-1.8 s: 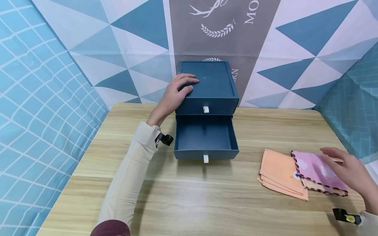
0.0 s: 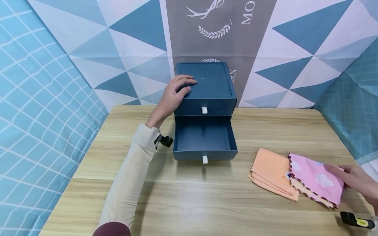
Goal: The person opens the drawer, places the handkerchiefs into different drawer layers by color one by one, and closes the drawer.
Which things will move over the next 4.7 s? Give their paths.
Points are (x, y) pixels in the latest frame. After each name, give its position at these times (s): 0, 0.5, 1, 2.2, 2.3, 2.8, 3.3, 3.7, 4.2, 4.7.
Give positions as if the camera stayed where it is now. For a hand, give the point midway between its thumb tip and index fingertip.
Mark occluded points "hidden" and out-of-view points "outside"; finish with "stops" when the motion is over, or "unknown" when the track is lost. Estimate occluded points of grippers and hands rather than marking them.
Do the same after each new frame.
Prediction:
pink patterned handkerchief: (316, 178) (314, 181) (315, 177) (318, 173) (318, 172) (310, 168) (301, 162) (289, 154) (268, 138) (237, 125)

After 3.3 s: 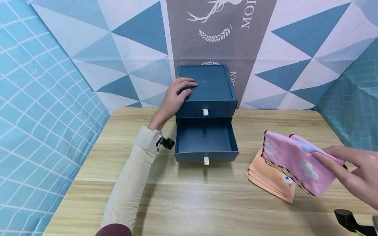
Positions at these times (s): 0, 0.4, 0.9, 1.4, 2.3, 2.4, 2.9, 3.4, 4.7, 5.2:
pink patterned handkerchief: (301, 162) (289, 154) (268, 138) (238, 126) (204, 134) (203, 135) (202, 137) (202, 138) (201, 137) (201, 134)
right hand: (315, 157) (308, 154) (285, 140) (251, 123) (214, 129) (212, 130) (206, 131) (207, 136) (212, 139) (212, 159)

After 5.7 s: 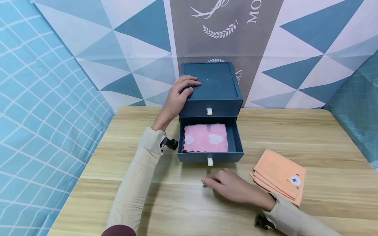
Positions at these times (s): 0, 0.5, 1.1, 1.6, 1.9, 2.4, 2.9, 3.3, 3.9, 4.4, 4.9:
blue drawer with white tab: (210, 143) (210, 142) (211, 141) (210, 138) (210, 136) (209, 133) (209, 129) (208, 128) (208, 123) stops
right hand: (200, 185) (193, 171) (194, 168) (193, 166) (194, 163) (194, 156) (194, 148) (195, 144) (194, 135) (198, 142) (197, 142)

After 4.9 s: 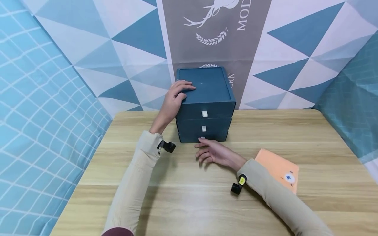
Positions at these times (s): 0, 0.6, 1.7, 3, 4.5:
blue drawer with white tab: (203, 137) (202, 137) (203, 143) (204, 152) (206, 159)
right hand: (193, 144) (190, 144) (197, 159) (202, 179) (235, 187)

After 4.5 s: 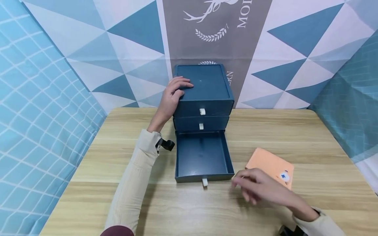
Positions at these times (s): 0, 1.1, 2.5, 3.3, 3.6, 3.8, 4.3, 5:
orange folded handkerchief: (270, 167) (268, 172) (252, 167) (248, 165) (247, 168) (247, 167) (258, 157) (263, 149)
right hand: (232, 186) (281, 165) (264, 171) (260, 174) (254, 178) (259, 179) (270, 169) (270, 157)

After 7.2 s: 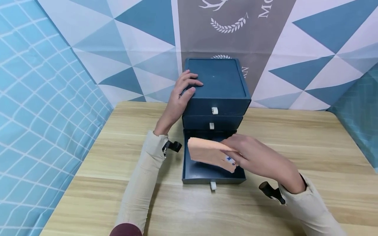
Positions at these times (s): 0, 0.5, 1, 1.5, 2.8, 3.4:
orange folded handkerchief: (211, 154) (204, 160) (210, 156) stops
right hand: (218, 154) (213, 163) (213, 152) (212, 150) (221, 193) (207, 205)

